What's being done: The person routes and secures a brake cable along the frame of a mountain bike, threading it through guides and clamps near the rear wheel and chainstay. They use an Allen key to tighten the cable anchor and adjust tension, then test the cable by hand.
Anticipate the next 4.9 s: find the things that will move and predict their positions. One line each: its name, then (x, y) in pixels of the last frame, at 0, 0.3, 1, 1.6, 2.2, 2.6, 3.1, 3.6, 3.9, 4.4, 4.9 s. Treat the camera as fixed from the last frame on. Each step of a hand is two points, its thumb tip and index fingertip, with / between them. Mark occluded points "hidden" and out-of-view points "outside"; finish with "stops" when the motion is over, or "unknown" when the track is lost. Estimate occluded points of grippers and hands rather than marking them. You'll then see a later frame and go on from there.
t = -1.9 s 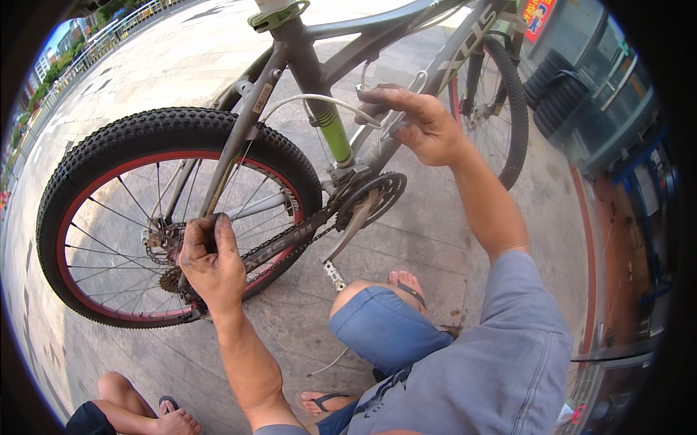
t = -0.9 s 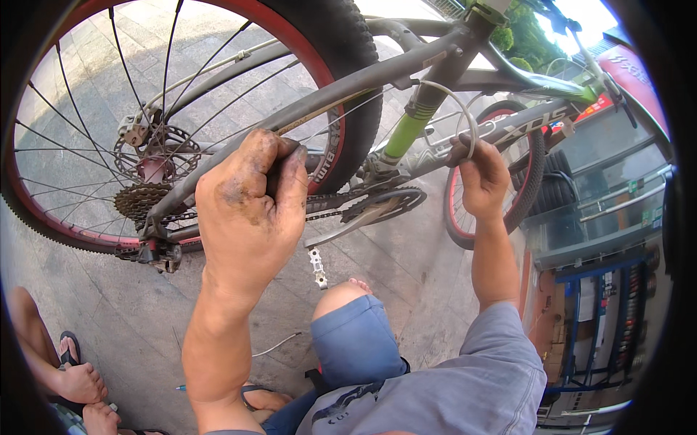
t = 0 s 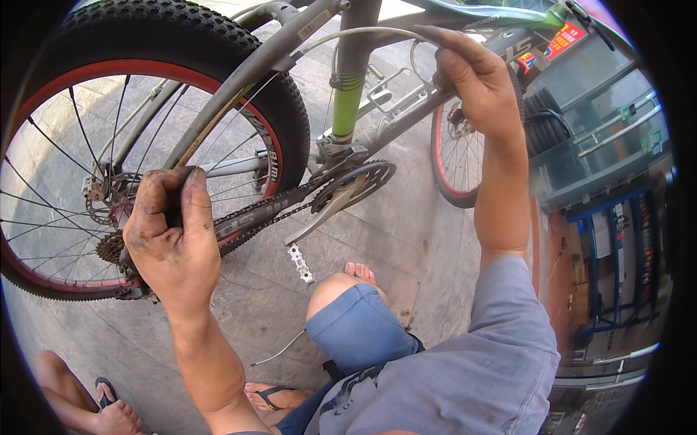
white bicycle cable: (381, 29) (386, 26) (377, 68) (323, 194) (379, 249) (400, 241) (404, 268) (415, 275) hidden hidden hidden
left hand: (196, 177)/(191, 187) (198, 177)/(193, 188) (187, 186)/(180, 202) (181, 237)/(174, 245) (187, 283)/(182, 293) (187, 289)/(188, 299) (179, 316)/(180, 320) (169, 355)/(164, 352) (172, 365)/(157, 355) (163, 355)/(148, 345) (165, 350)/(149, 341)
right hand: (441, 56)/(423, 31) (451, 44)/(425, 25) (422, 117)/(424, 74) (418, 165)/(414, 131) (458, 172)/(446, 123) (474, 162)/(446, 95) (467, 170)/(437, 140) (434, 88)/(409, 103) (447, 87)/(424, 85) (447, 112)/(421, 102) (433, 107)/(407, 108)

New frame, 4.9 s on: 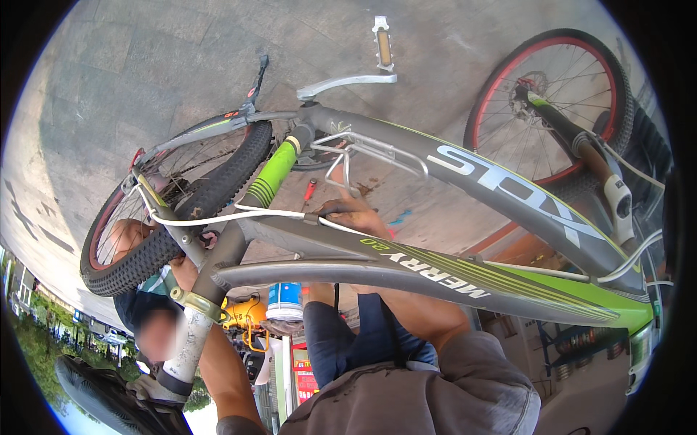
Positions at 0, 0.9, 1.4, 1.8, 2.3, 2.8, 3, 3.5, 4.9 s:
left hand: (195, 247)/(187, 238) (199, 249)/(191, 241) (201, 257)/(194, 249) (201, 263)/(194, 254) (198, 262)/(191, 254) (202, 265)/(195, 256) (205, 271)/(196, 263) (203, 257)/(194, 248) (204, 228)/(194, 218)
right hand: (326, 231)/(308, 218) (353, 243)/(331, 219) (327, 230)/(303, 220) (325, 232)/(300, 222) (319, 233)/(289, 218) (331, 245)/(302, 238) (338, 247)/(307, 233) (361, 261)/(354, 238) (345, 404)/(316, 389)

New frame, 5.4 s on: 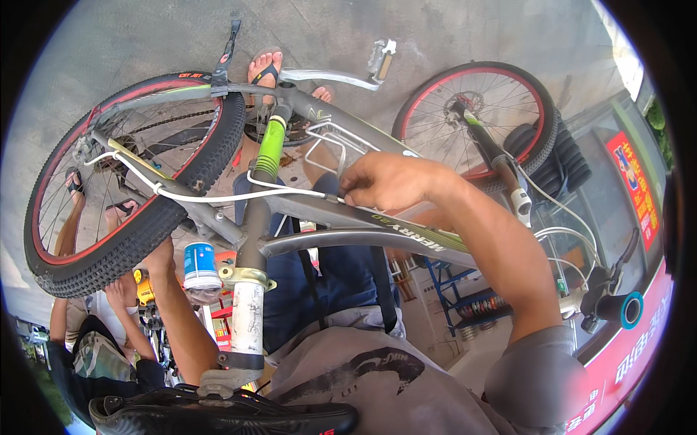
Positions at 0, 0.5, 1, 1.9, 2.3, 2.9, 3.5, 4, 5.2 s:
white bicycle cable: (279, 228) (262, 263) (256, 272) (259, 272) (252, 273) hidden hidden (231, 272) (281, 237)
left hand: (162, 218)/(147, 208) (154, 231)/(140, 219) (155, 242)/(141, 228) (155, 248)/(142, 234) (153, 246)/(141, 233) (148, 254)/(138, 242) (146, 273)/(137, 262) (148, 247)/(141, 236) (165, 228)/(161, 220)
right hand: (350, 200)/(346, 198) (353, 210)/(346, 206) (354, 211)/(326, 203) (356, 211)/(350, 204) (356, 208)/(347, 203) (341, 192)/(331, 201) (338, 192)/(321, 202) (313, 198)/(317, 202) (302, 184)/(297, 178)

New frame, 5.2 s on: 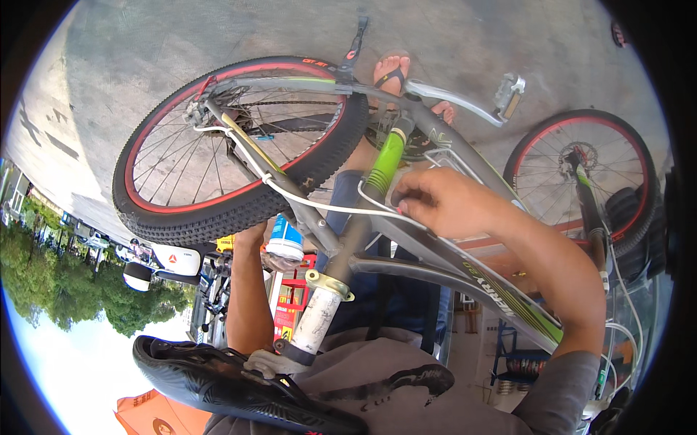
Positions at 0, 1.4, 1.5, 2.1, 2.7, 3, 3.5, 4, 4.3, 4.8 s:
white bicycle cable: (374, 240) (375, 183) (375, 178) (383, 187) (374, 207) (379, 219) (380, 191) (372, 161) (366, 168) (364, 194)
left hand: (264, 199)/(262, 191) (269, 158)/(262, 149) (273, 147)/(267, 138) (278, 159)/(273, 155) (273, 162)/(270, 159) (270, 171)/(266, 161) (268, 164)/(262, 154) (255, 157)/(250, 146) (259, 165)/(252, 152) (291, 185)/(282, 172)
right hand: (408, 209)/(405, 199) (496, 194)/(504, 142) (457, 288)/(463, 259) (329, 222)/(327, 204) (332, 218)/(332, 211) (321, 226)/(318, 216) (312, 226)/(315, 221) (309, 220)/(311, 216) (307, 221)/(308, 216) (312, 219)/(313, 218)

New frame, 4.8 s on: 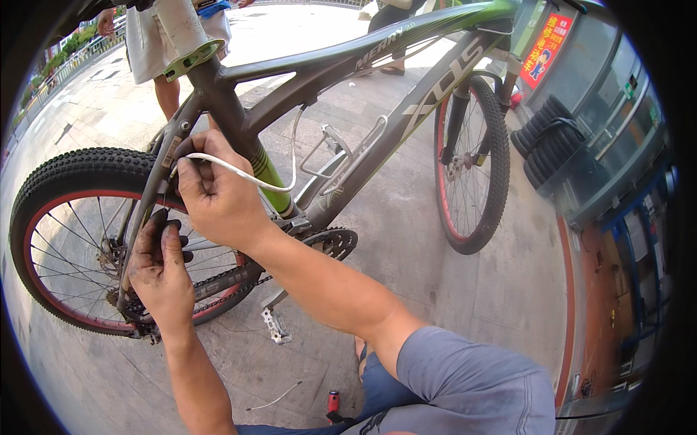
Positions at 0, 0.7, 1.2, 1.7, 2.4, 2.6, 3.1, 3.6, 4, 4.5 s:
white bicycle cable: (248, 176) (264, 152) (263, 153) (264, 152) (248, 167) (236, 175) (235, 167) (167, 136) (158, 108) (166, 157)
left hand: (171, 227)/(165, 213) (159, 202)/(161, 208) (157, 203)/(162, 212) (161, 200)/(164, 205) (156, 220)/(152, 216) (164, 217)/(160, 211) (168, 205)/(170, 207) (166, 216)/(169, 219) (175, 217)/(173, 218) (200, 241)/(195, 237)
right hand: (183, 164)/(185, 157) (186, 147)/(184, 141) (185, 144)/(181, 148) (200, 130)/(202, 136) (185, 157)/(183, 154) (176, 164)/(177, 165) (177, 168)/(176, 161) (175, 175)/(165, 175) (169, 179)/(165, 175) (171, 192)/(168, 187)

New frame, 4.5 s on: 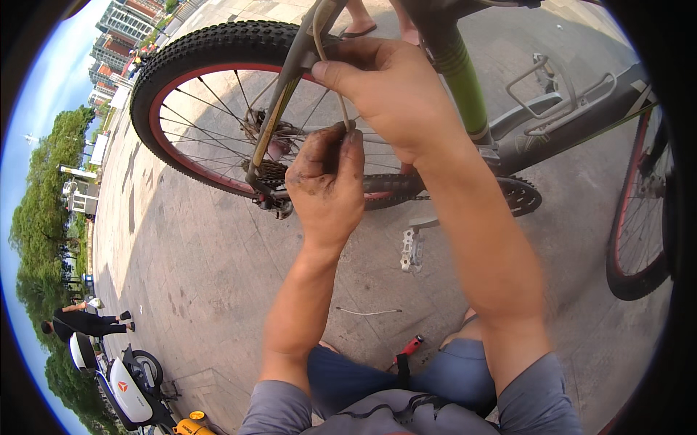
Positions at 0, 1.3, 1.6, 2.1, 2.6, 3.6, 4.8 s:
white bicycle cable: (318, 33) (349, 52) (351, 45) (391, 29) (389, 45) (419, 98) (368, 54)
left hand: (353, 136)/(348, 129) (294, 141)/(293, 139) (291, 141)/(271, 125) (296, 142)/(275, 121) (287, 143)/(276, 125) (302, 158)/(294, 144) (299, 150)/(282, 123)
right hand: (319, 72)/(320, 67) (369, 23)/(363, 18) (362, 27)/(359, 16) (361, 37)/(348, 41) (368, 44)/(352, 41) outside (353, 53)/(350, 59)

